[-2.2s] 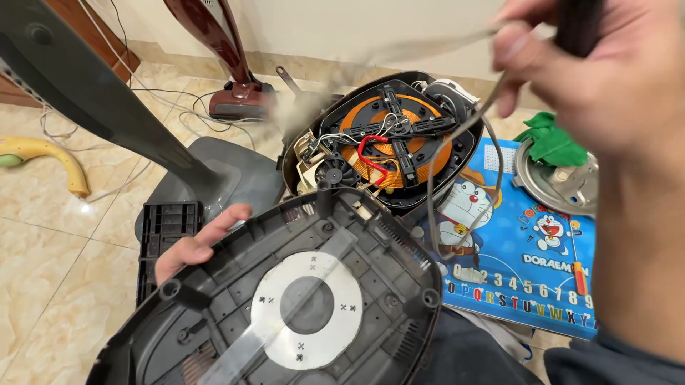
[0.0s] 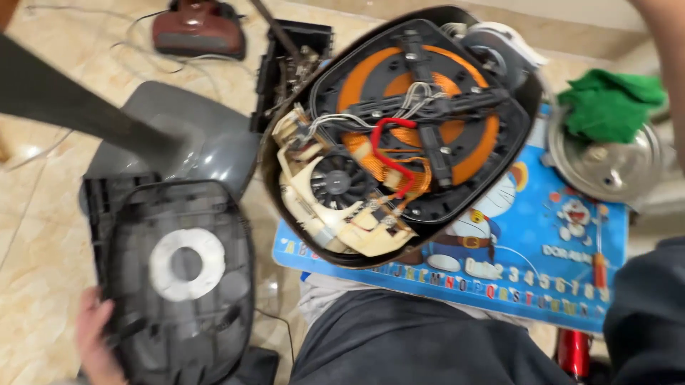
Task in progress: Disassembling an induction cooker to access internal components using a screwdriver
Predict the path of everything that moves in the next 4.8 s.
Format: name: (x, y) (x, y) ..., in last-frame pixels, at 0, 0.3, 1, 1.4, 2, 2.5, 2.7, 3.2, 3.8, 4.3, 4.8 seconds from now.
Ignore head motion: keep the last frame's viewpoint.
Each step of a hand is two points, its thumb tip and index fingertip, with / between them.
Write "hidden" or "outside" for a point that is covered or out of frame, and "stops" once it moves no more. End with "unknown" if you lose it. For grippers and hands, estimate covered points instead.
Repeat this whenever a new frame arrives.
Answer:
black plastic bottom cover with white ring: (180, 280) (177, 251) (231, 280) (237, 282) (271, 278) stops
black-handled screwdriver: hidden hidden (559, 206) (581, 225) (629, 266) (683, 312) (683, 312) (613, 265) (628, 271) (627, 272) (628, 235)
left hand: (110, 310)/(100, 289) (115, 285)/(117, 259) (196, 247)/(185, 239) (208, 244)/(199, 244) (203, 235)/(198, 233) (521, 229)/(521, 206) (519, 215)/(520, 206) (546, 216)/(547, 204) (522, 201)/(530, 203) stops

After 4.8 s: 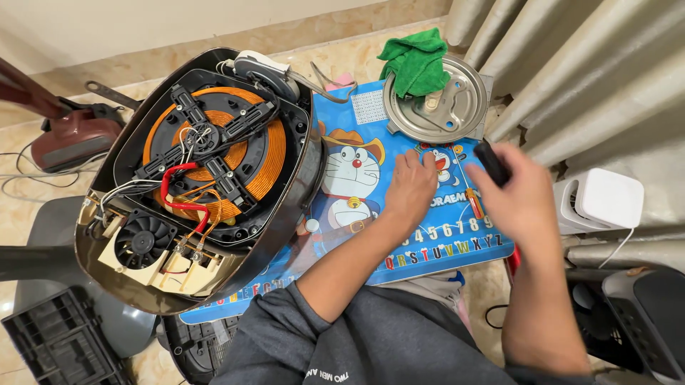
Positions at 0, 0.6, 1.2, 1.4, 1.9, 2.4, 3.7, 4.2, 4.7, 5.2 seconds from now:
black-handled screwdriver: (493, 165) (415, 100) (411, 116) (421, 101) (413, 119) (409, 119) (416, 184) (413, 189) (399, 211) (467, 190)
handful of small dark screws: hidden hidden (389, 160) (384, 161) (385, 161) (385, 162) (381, 182) (360, 180) (385, 210) hidden
left hand: (416, 168)/(423, 168) (393, 150)/(399, 145) (382, 148)/(397, 142) (377, 147)/(395, 143) (379, 145)/(400, 143) (377, 144)/(400, 143) (378, 164)/(394, 160) (357, 168)/(366, 155) (377, 186)/(388, 183) (223, 338)/(234, 341)
right hand: (469, 163)/(475, 155) (416, 108)/(409, 99) (414, 123)/(412, 117) (417, 115)/(414, 111) (420, 128)/(413, 123) (420, 130)/(416, 122) (420, 189)/(413, 175) (415, 194)/(409, 184) (388, 212)/(385, 204) (436, 187)/(438, 188)

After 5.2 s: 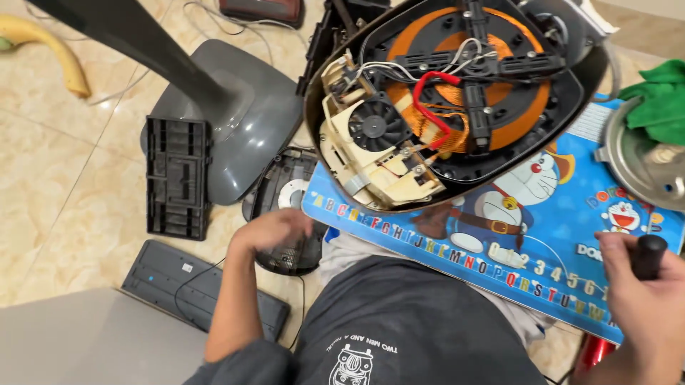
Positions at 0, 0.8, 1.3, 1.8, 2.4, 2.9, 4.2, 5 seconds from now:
black-handled screwdriver: (646, 258) (651, 259) (651, 259) (652, 261) (645, 282) outside (627, 268) outside
opened induction cooker with copper coil: (449, 96) (449, 96) (449, 96) (449, 96) (449, 96) (449, 96) (444, 108) (466, 144)
left hand: (307, 235)/(313, 243) (290, 200)/(296, 191) (290, 199)/(291, 194) (299, 208)/(290, 196) (246, 186)/(250, 178) (506, 301)/(528, 301) (355, 192)/(327, 159) (384, 234)/(350, 186)
right hand: (607, 234)/(605, 235) (610, 238)/(610, 241) (609, 239)/(610, 242) (609, 241)/(612, 243) (602, 259)/(594, 266) (650, 292)/(644, 297) (604, 254)/(617, 268) outside

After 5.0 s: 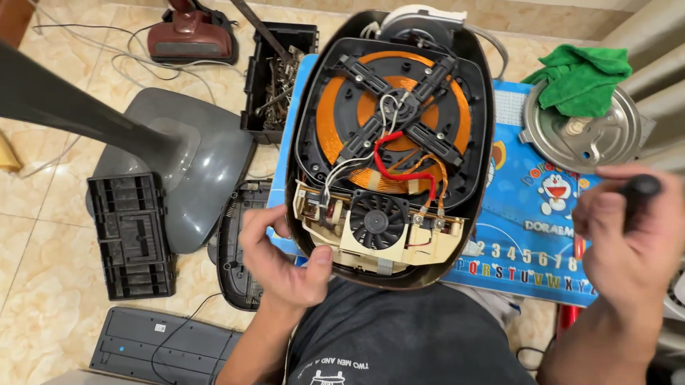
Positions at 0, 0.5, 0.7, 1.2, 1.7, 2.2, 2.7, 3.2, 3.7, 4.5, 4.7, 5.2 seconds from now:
black-handled screwdriver: (636, 198) (606, 206) (605, 206) (594, 211) (593, 203) (565, 223) (551, 214) hidden hidden hidden hidden hidden
left hand: (328, 251)/(289, 211) (446, 240)/(433, 214) (444, 236)/(437, 210) (443, 237)/(441, 214) (444, 237)/(444, 213) (456, 247)/(443, 215) (465, 257)/(441, 214) (461, 253)/(441, 218) (457, 250)/(441, 214) (451, 247)/(437, 215) stops
right hand: (593, 193)/(595, 180) outside/(573, 203) (682, 240)/(566, 203) (669, 248)/(559, 201) (660, 239)/(560, 191) (638, 248)/(592, 219) (670, 206)/(578, 218) (623, 236)/(564, 254) (646, 182)/(558, 205) (627, 227)/(542, 260) (630, 256)/(552, 282) (595, 213)/(524, 255)

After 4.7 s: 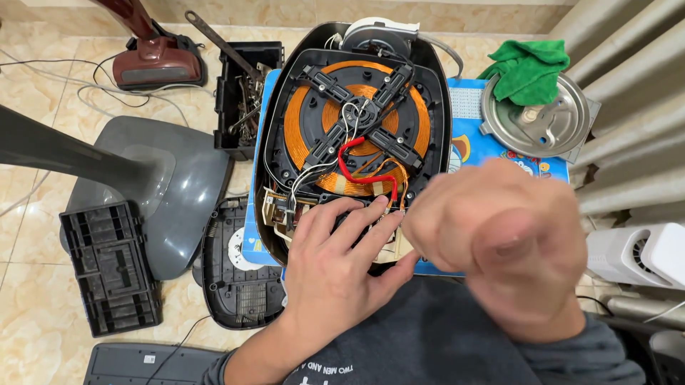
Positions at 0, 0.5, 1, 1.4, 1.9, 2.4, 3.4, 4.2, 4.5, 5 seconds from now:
black-handled screwdriver: hidden hidden hidden hidden (439, 209) (422, 229) hidden (421, 198) (433, 208) (431, 203)
left hand: (412, 241)/(398, 216) (413, 243)/(395, 217) (413, 246)/(395, 219) (410, 248)/(392, 223) (412, 247)/(395, 218) (412, 246)/(395, 217) (413, 248)/(395, 217) (402, 231)/(396, 215) stops
right hand: (509, 229)/(485, 262) (486, 196)/(458, 241) (449, 202)/(448, 246) (455, 209)/(468, 243) (424, 212)/(443, 183) (446, 245)/(433, 220) (401, 213)/(435, 171) (424, 207)/(437, 178) (447, 216)/(422, 196) (435, 238)/(429, 190)

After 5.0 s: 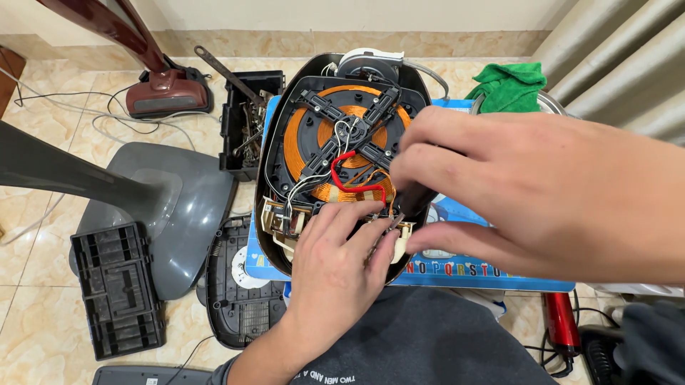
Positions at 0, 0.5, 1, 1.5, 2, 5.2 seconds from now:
black-handled screwdriver: (415, 199) (413, 197) (445, 186) (465, 190) (485, 194) hidden
left hand: (395, 231)/(390, 220) (396, 231)/(390, 220) (397, 227)/(388, 222) (398, 225)/(387, 228) (394, 226)/(385, 224) (260, 236)/(263, 228)
right hand: (420, 229)/(413, 188) (413, 228)/(415, 184) (476, 205)/(420, 216) unknown

